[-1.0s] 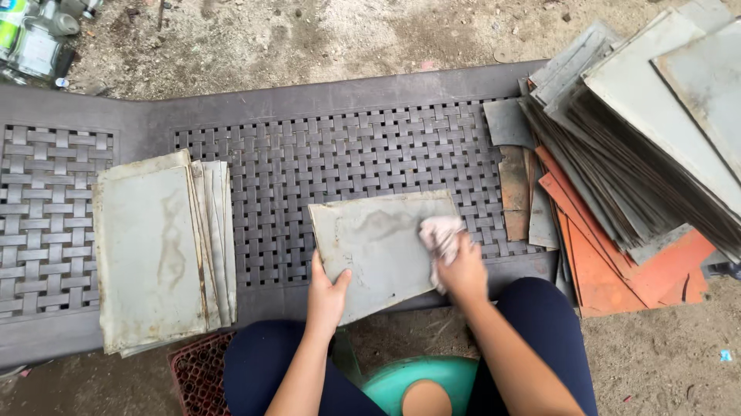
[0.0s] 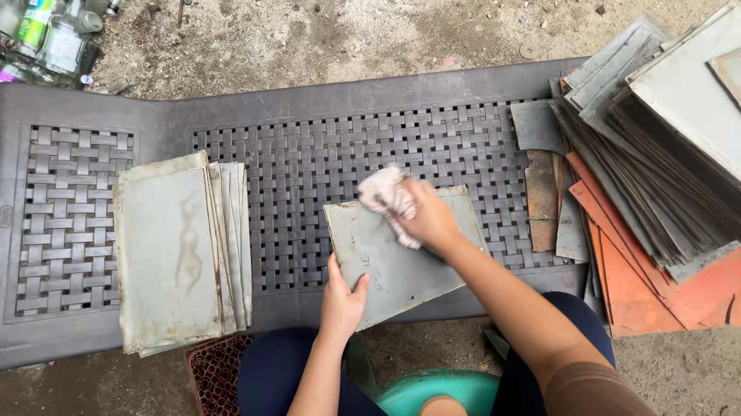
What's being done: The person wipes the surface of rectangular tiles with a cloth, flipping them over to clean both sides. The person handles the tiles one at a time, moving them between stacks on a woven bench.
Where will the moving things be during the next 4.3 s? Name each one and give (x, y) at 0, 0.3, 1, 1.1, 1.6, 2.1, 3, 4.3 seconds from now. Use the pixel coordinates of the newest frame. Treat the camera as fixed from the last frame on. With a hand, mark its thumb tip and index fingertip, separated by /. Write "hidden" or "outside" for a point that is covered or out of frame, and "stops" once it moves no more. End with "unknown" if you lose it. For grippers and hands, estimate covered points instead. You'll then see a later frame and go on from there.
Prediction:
stained gray rectangular tile: (408, 252) (410, 250) (411, 248) (411, 249) (409, 251) (407, 252) (423, 252) (421, 255)
dirty pinkish-white cloth: (390, 201) (462, 187) (485, 228) (489, 231) (421, 231) (405, 202) (496, 193) (418, 219)
left hand: (366, 277)/(339, 250) (369, 273)/(338, 247) (370, 266)/(342, 241) (371, 266)/(343, 241) (373, 273)/(343, 248) (372, 275)/(343, 249) (378, 272)/(348, 245) (381, 271)/(352, 243)
right hand: (395, 215)/(406, 184) (457, 189)/(473, 171) (471, 226)/(502, 204) (472, 221)/(497, 207) (411, 233)/(407, 202) (402, 213)/(390, 191) (471, 204)/(462, 186) (396, 205)/(379, 187)

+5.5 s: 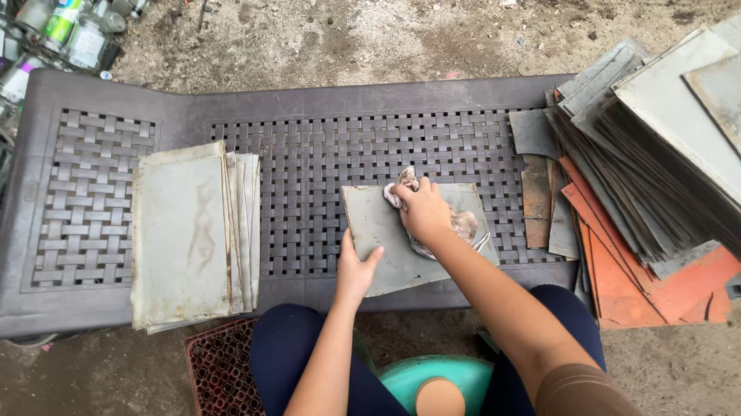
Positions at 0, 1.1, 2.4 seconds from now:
dirty pinkish-white cloth: (428, 214) (416, 211) (436, 196)
left hand: (377, 246)/(350, 225) (349, 229)/(354, 212) (380, 260)/(363, 211)
right hand: (403, 210)/(390, 190) (376, 212)/(365, 202) (417, 189)/(406, 168)

